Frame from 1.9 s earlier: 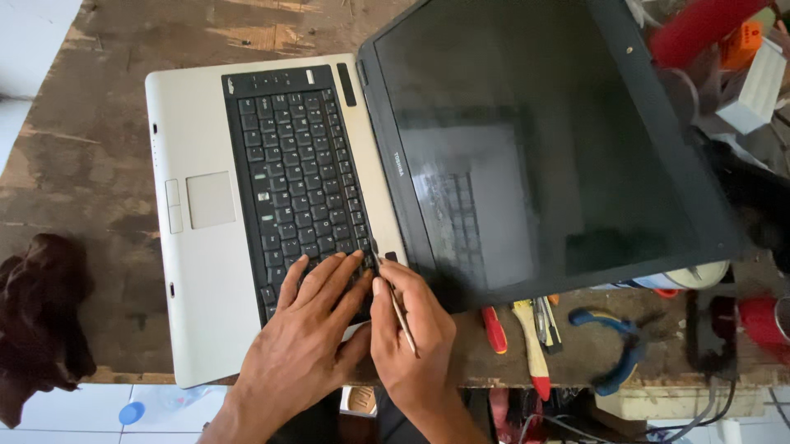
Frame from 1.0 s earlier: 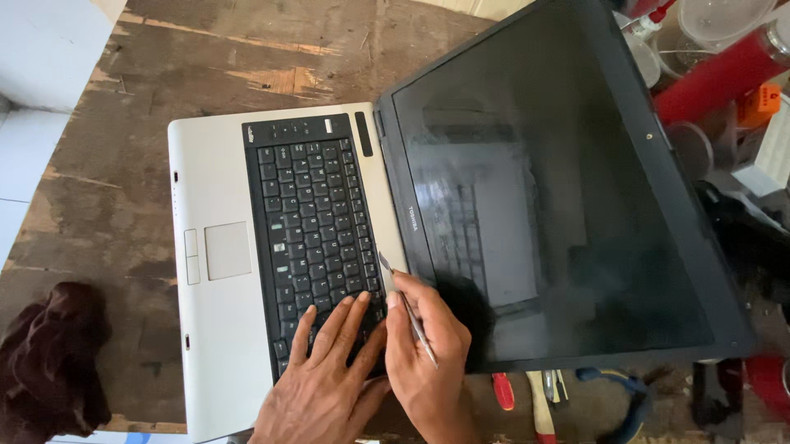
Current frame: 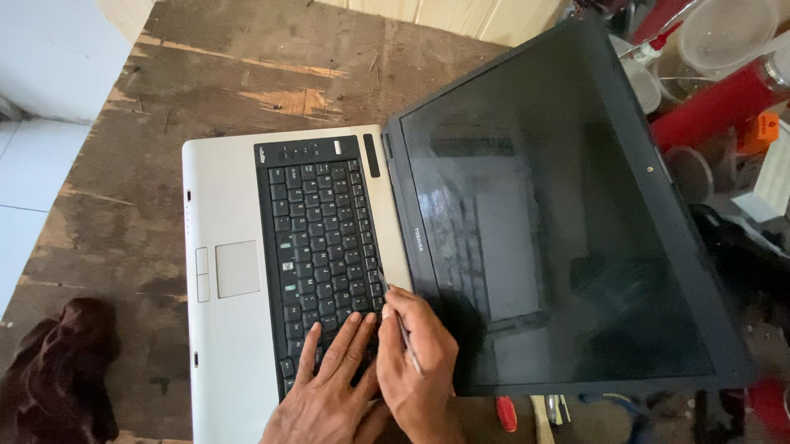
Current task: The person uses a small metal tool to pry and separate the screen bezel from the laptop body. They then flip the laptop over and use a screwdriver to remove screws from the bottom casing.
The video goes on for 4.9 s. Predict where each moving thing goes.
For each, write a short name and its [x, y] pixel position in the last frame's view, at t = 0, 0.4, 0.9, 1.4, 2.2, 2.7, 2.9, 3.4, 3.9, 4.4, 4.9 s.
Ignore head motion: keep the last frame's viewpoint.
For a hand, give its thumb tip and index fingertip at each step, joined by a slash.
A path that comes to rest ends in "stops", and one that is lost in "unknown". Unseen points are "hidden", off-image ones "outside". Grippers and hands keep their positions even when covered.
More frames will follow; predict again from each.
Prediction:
small metal pry tool: [401, 327] [413, 314] [426, 296] [378, 302] [433, 283] [431, 301] [397, 307] [423, 260] [413, 256] [404, 283] [424, 269]
left hand: [389, 399]/[390, 340] [394, 401]/[387, 337] [395, 402]/[379, 335] stops
right hand: [391, 309]/[388, 297] [398, 300]/[391, 291] [409, 285]/[397, 283] [374, 321]/[371, 315] [413, 278]/[399, 279] [408, 296]/[402, 302] [391, 300]/[389, 302] [412, 271]/[400, 283] [406, 266]/[396, 273] [399, 295]/[402, 306] [405, 284]/[394, 296]

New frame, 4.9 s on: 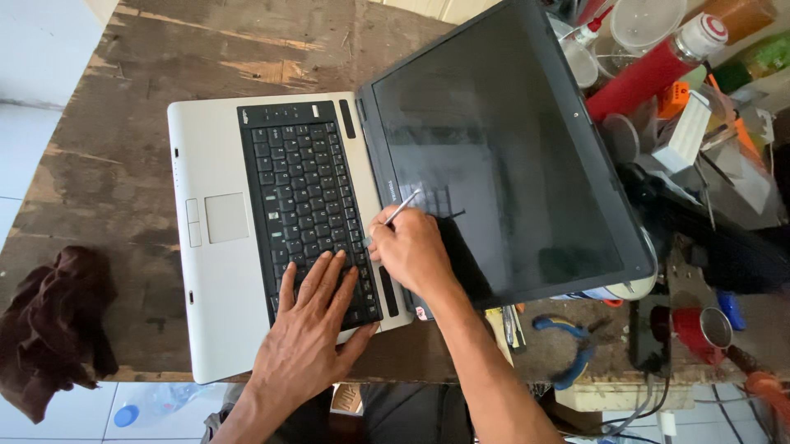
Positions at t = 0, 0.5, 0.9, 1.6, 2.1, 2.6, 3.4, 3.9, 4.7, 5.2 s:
black and silver laptop: [390, 191] [390, 191] [390, 191] [390, 191] [390, 191] [386, 202] [283, 214] [286, 229] [288, 232] [318, 253]
small metal pry tool: [395, 213] [398, 217] [387, 228] [384, 319] [612, 338] [671, 261] hidden hidden [349, 72] [439, 121]
left hand: [375, 328]/[356, 270] [375, 328]/[357, 269] [373, 328]/[354, 270] [372, 340]/[354, 273] [272, 341]/[220, 280] [274, 358]/[195, 285] [221, 395]/[99, 326] [239, 378]/[168, 326] [309, 324]/[305, 307] [295, 367]/[302, 348]
right hand: [378, 227]/[369, 239] [383, 232]/[372, 242] [375, 242]/[377, 258] [381, 314]/[385, 335] [621, 318]/[595, 297] [604, 273]/[614, 249] [206, 382]/[197, 333] [271, 302]/[269, 274] [347, 83]/[368, 102] [431, 125]/[449, 155]

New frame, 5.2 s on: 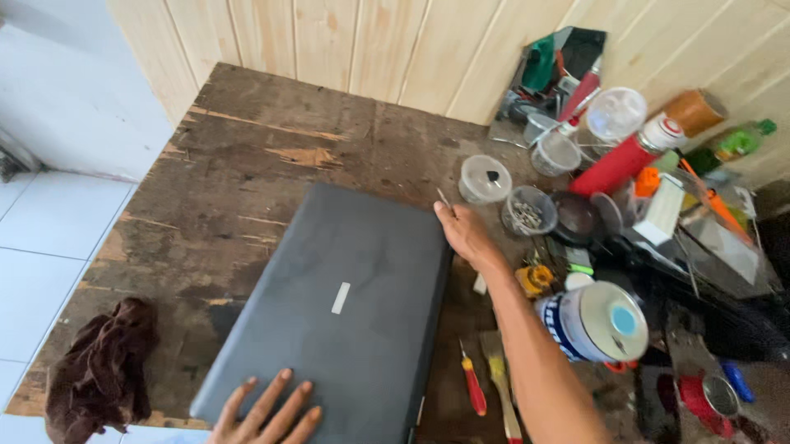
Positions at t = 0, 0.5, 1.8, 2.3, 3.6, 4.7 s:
black and silver laptop: [336, 314] [381, 331] [340, 343] [340, 346] [334, 348] [351, 322]
small metal pry tool: [444, 201] hidden [488, 296] [477, 304] stops
left hand: [311, 423]/[320, 403] [208, 441]/[203, 365] [243, 338]/[206, 299] [234, 353]/[202, 312] outside [237, 399]/[215, 375]
right hand: [438, 204]/[454, 229] [567, 213]/[537, 237] [480, 303]/[490, 271] [488, 419]/[484, 373] [380, 283]/[381, 251] [448, 305]/[465, 269]

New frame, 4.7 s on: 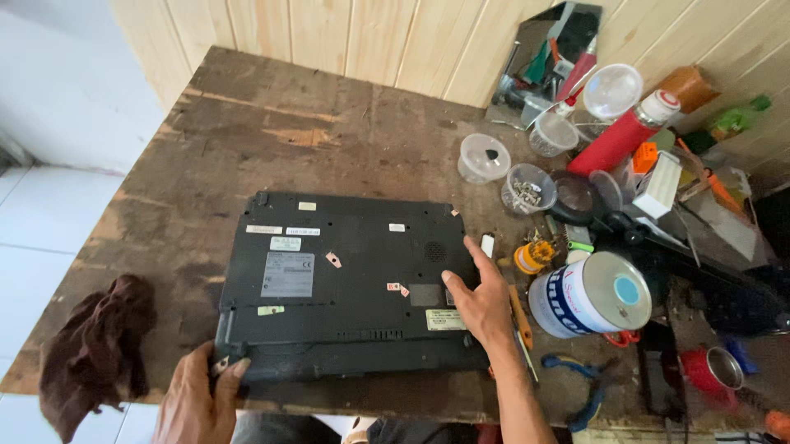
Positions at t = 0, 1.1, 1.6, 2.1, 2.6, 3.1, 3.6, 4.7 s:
dark brown cloth: [96, 352] outside outside outside [363, 370] [604, 373] [592, 356] [591, 359]
clear plastic tub with black piece: [484, 159] [481, 137] [223, 207] [150, 285] stops
left hand: [237, 369]/[215, 347] outside outside/[18, 419] outside/[80, 433] [371, 428]/[352, 363] [264, 358]/[223, 308] [272, 357]/[237, 306] [383, 375]/[378, 318]
right hand: [449, 273]/[465, 238] [456, 153]/[494, 117] [218, 259]/[209, 168] [162, 346]/[140, 236] [359, 396]/[357, 358] [608, 359]/[628, 341] [604, 350]/[642, 335] [508, 352]/[520, 330]

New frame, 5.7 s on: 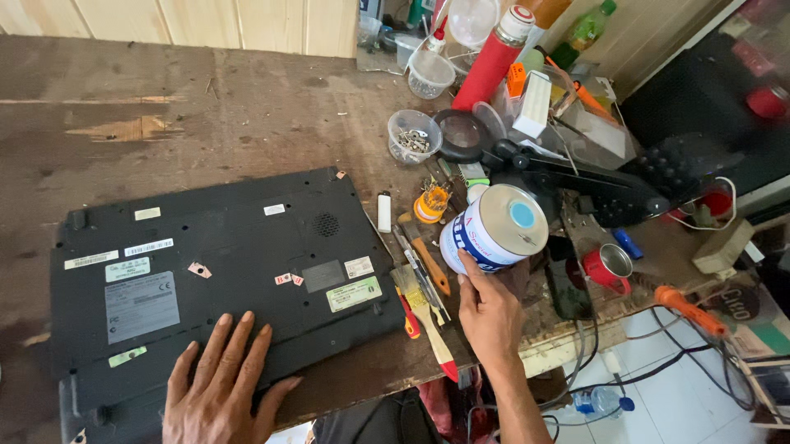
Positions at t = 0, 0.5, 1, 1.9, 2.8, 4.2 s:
red and yellow screwdriver: [409, 318] [409, 318] [409, 318] [414, 319] [333, 337] [268, 396]
left hand: [295, 379]/[269, 327] [281, 382]/[264, 346] outside outside [149, 360]/[164, 353] [228, 365]/[234, 355]
right hand: [465, 281]/[461, 256] [459, 282]/[459, 268] [464, 282]/[462, 269] [409, 331]/[412, 302] [346, 362]/[338, 338] [291, 393]/[258, 403]

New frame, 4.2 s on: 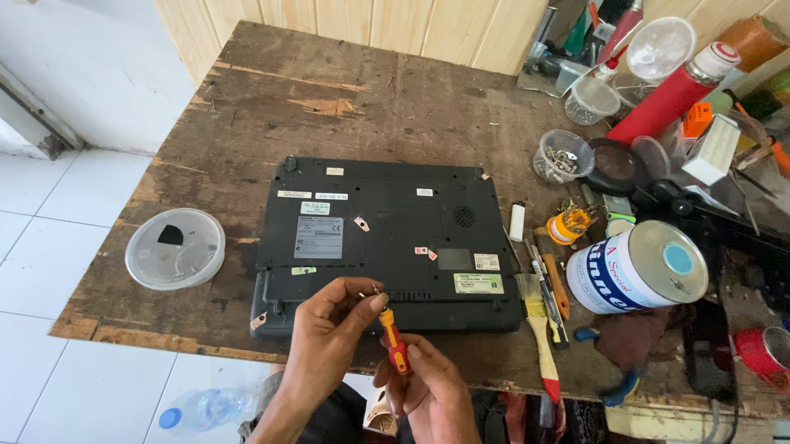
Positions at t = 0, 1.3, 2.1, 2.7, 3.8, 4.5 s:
red and yellow screwdriver: [394, 339] [402, 331] [392, 334] [394, 355] [516, 363] [693, 295]
left hand: [381, 299]/[383, 294] [352, 286]/[367, 281] [362, 294]/[368, 283] [386, 326]/[396, 323] [502, 329]/[509, 325] [455, 360]/[457, 344]
right hand: [411, 345]/[382, 344] [408, 354]/[406, 337] [399, 355]/[399, 339] [398, 371]/[385, 362] [538, 347]/[520, 322] [680, 285]/[686, 278]

